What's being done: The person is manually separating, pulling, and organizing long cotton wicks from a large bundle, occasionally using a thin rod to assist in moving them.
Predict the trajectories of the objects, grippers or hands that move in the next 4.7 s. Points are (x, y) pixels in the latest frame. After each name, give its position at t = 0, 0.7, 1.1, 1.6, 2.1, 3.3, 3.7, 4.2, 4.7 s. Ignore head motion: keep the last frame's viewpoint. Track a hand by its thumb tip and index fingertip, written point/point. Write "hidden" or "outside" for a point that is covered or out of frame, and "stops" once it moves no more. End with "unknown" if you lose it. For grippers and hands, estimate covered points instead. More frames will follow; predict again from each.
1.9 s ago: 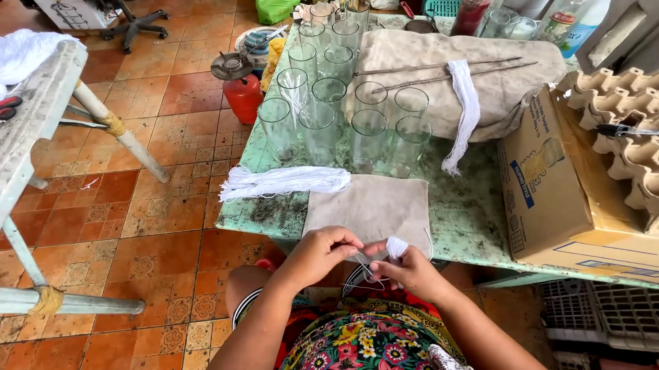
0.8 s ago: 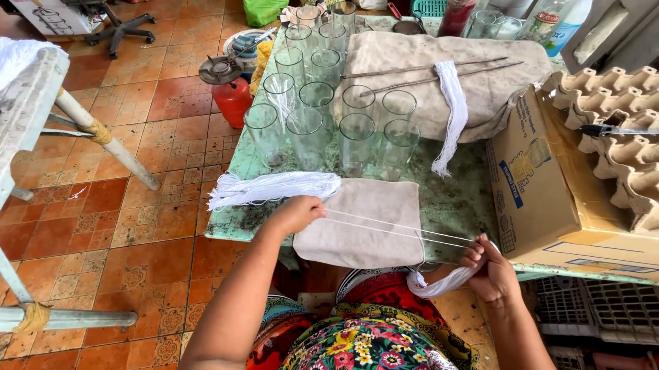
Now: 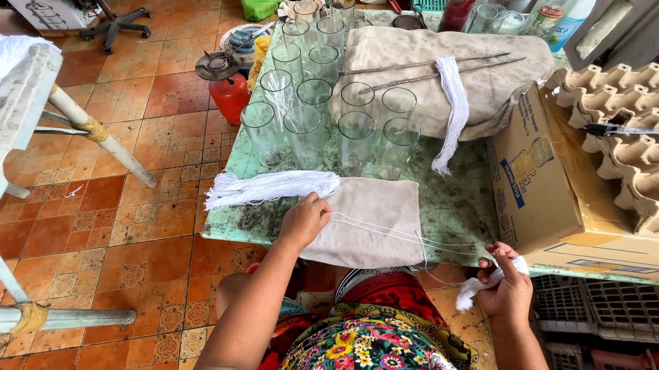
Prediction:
bundle of white cotton wicks: (490, 280) (550, 250) (393, 242) (365, 263) (383, 241) (410, 247) (440, 208) (394, 210) (395, 208)
single white wick strand: (407, 234) (418, 216) (323, 237) (335, 240) (351, 239) (386, 229) hidden hidden hidden
left hand: (328, 214)/(327, 215) (300, 210)/(299, 210) (356, 236)/(368, 226) (364, 252)/(362, 246) (345, 237)/(345, 236) (354, 235)/(354, 236) (317, 186)/(315, 190) (320, 186)/(315, 189) (81, 218)/(75, 214)
right hand: (495, 251)/(500, 249) (544, 223)/(569, 215) (353, 243)/(357, 215) (358, 242)/(350, 249) (357, 239)/(355, 241) (431, 222)/(416, 228) (375, 183)/(373, 183) (320, 212)/(328, 169) (319, 209)/(328, 171)

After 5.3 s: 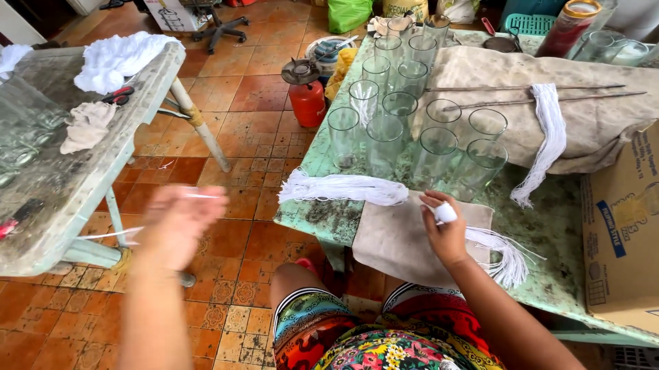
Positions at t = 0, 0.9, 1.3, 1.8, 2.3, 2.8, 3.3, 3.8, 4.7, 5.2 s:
bundle of white cotton wicks: (482, 236) (474, 247) (519, 259) (557, 301) (505, 274) (518, 311) (534, 318) (544, 315) (557, 322) (608, 285)
single white wick strand: (129, 232) (431, 240) (418, 235) (164, 248) (487, 252) (466, 248) (478, 256) (489, 258) (489, 252) (482, 240)
left hand: (190, 199)/(185, 192) (428, 236)/(425, 238) (311, 206)/(313, 206) (220, 191)/(214, 191) (487, 235)/(505, 232) (389, 226)/(388, 232) (403, 231)/(403, 231) (406, 240)/(406, 238) (390, 238)/(389, 235) (364, 231)/(364, 230)
right hand: (425, 207)/(421, 198) (431, 244)/(436, 247) (554, 227)/(550, 226) (585, 276)/(580, 278) (472, 273)/(471, 277) (568, 275)/(571, 280) (580, 285)/(580, 286) (606, 292)/(609, 293) (617, 290)/(618, 290) (638, 255)/(647, 262)

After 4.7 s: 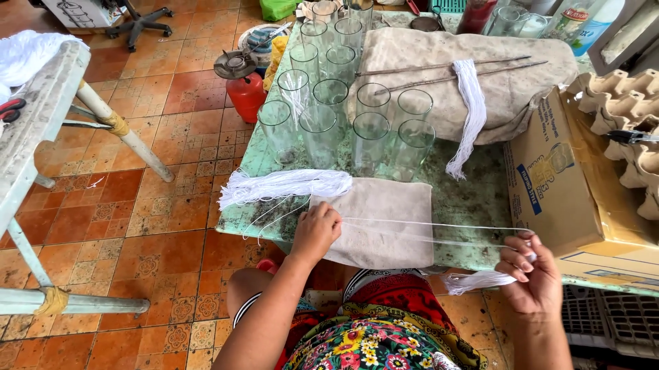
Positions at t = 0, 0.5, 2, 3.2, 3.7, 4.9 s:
bundle of white cotton wicks: (489, 279) (524, 238) (381, 248) (355, 267) (459, 229) (417, 224)
single white wick strand: (427, 225) (418, 214) (348, 243) (347, 252) hidden hidden
left hand: (339, 226)/(336, 223) (311, 223)/(310, 222) (340, 244)/(339, 244) (345, 247)/(348, 246) (263, 254)/(264, 256) outside
right hand: (533, 242)/(534, 241) (544, 208)/(551, 213) (352, 245)/(351, 246) (339, 300)/(341, 295) (493, 172)/(546, 139) (429, 176)/(428, 172)

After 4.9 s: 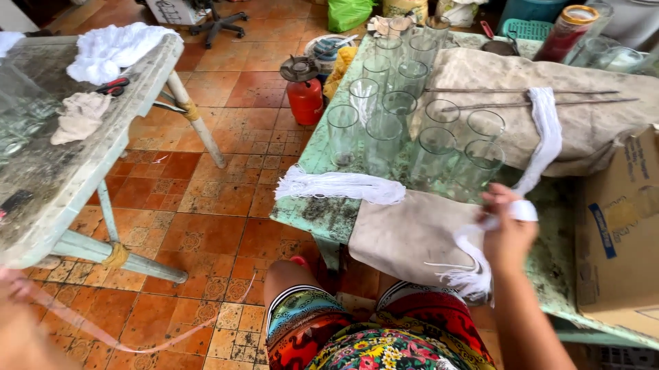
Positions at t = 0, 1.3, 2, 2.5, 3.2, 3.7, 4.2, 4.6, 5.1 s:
bundle of white cotton wicks: (476, 247) (474, 281) (508, 332) (532, 333) (535, 331) (509, 248) (451, 250) (420, 270) (441, 251)
single white wick strand: (129, 345) (442, 262) (461, 264) (481, 256) (463, 251) (420, 248) (415, 241) (407, 236) (415, 248)
left hand: (20, 259)/(29, 247) (441, 257)/(448, 256) (398, 222)/(399, 217) (395, 217)/(394, 217) (373, 219)/(371, 218) (373, 219)/(375, 212) (410, 241)/(409, 239) (404, 235)/(403, 235) (405, 246)/(404, 248)
right hand: (497, 200)/(496, 195) (463, 254)/(458, 252) (552, 302)/(541, 297) (586, 304)/(580, 305) (571, 297)/(569, 293) (472, 247)/(475, 243) (424, 236)/(419, 236) (407, 243)/(405, 243) (415, 241)/(412, 244)

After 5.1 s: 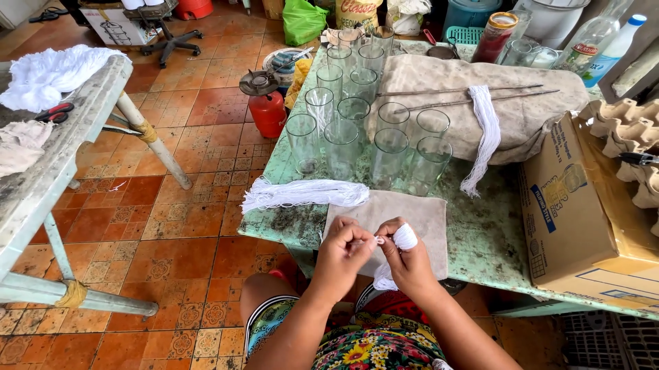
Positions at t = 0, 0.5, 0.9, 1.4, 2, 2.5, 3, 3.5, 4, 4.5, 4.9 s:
bundle of white cotton wicks: (403, 241) (395, 248) (383, 264) (477, 186) (429, 228) (441, 229) (416, 256) (423, 266) (463, 295) (484, 305) (497, 296)
single white wick strand: hidden hidden hidden hidden (214, 200) outside (374, 262) (397, 251) (432, 244) (444, 250) (444, 244)
left hand: (370, 240)/(368, 241) (374, 237)/(373, 236) (380, 236)/(380, 237) (339, 214)/(339, 206) (173, 196)/(177, 199) (86, 233)/(84, 231) (385, 247)/(382, 247) (405, 259)/(407, 248) (361, 228)/(358, 233) (374, 224)/(374, 222) (371, 221)/(366, 224)
right hand: (379, 234)/(376, 238) (395, 224)/(392, 235) (373, 277)/(368, 261) (451, 185)/(447, 180) (343, 227)/(352, 190) (396, 192)/(394, 182) (389, 262)/(385, 241) (402, 257)/(399, 255) (507, 261)/(506, 258) (526, 262)/(524, 261) (531, 256)/(525, 254)

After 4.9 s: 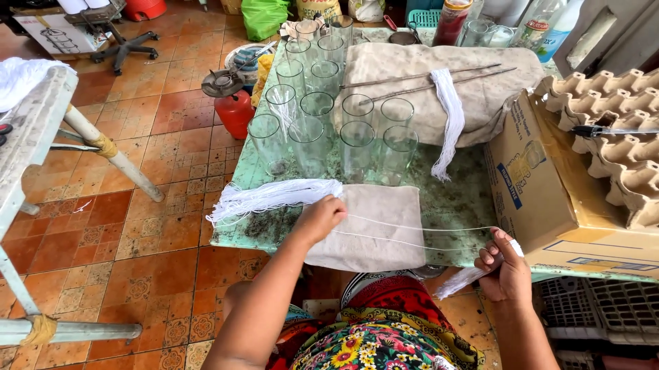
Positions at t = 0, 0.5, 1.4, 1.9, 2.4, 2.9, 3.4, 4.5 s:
bundle of white cotton wicks: (472, 274) (467, 269) (384, 245) (382, 239) (378, 239) (382, 237) (375, 244) (401, 190)
single white wick strand: (417, 230) (394, 237) (310, 237) (349, 240) (347, 234) (355, 241) (355, 238) hidden
left hand: (344, 215)/(340, 219) (323, 230)/(321, 227) (358, 243)/(363, 227) (349, 244)/(348, 245) (343, 235)/(341, 233) (349, 243)/(345, 243) (348, 241)/(347, 240) (300, 207)/(299, 207)
right hand: (499, 233)/(494, 231) (471, 233)/(467, 233) (360, 247)/(357, 244) (360, 236)/(356, 240) (353, 238)/(352, 241) (357, 236)/(358, 237) (373, 227)/(371, 237) (378, 190)/(379, 190)

